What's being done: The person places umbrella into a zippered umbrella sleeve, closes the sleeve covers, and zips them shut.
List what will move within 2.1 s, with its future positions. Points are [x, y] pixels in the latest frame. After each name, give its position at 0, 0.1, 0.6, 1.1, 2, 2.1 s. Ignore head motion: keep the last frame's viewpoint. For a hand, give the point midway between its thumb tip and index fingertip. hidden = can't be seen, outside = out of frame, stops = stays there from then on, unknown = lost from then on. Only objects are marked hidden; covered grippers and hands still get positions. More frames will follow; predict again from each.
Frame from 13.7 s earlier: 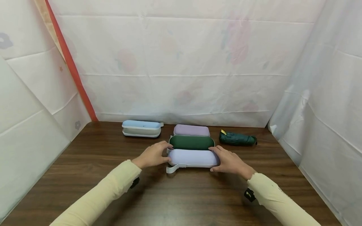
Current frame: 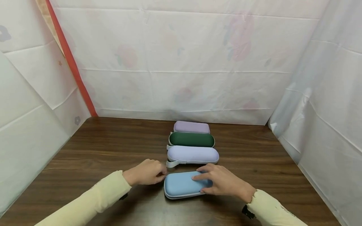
left hand: [157, 179] [156, 179] [154, 184] [155, 191] [160, 195] [160, 195]

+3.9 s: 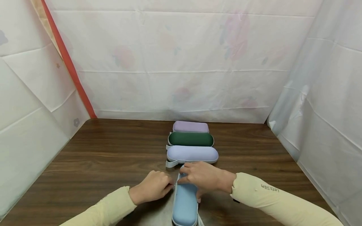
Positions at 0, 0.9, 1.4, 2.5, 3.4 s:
light blue zippered umbrella case: [187, 195] [186, 191] [188, 186] [190, 184] [191, 181]
left hand: [166, 189] [156, 193] [152, 192] [163, 205] [166, 181]
right hand: [183, 194] [186, 187] [187, 186] [188, 186] [201, 182]

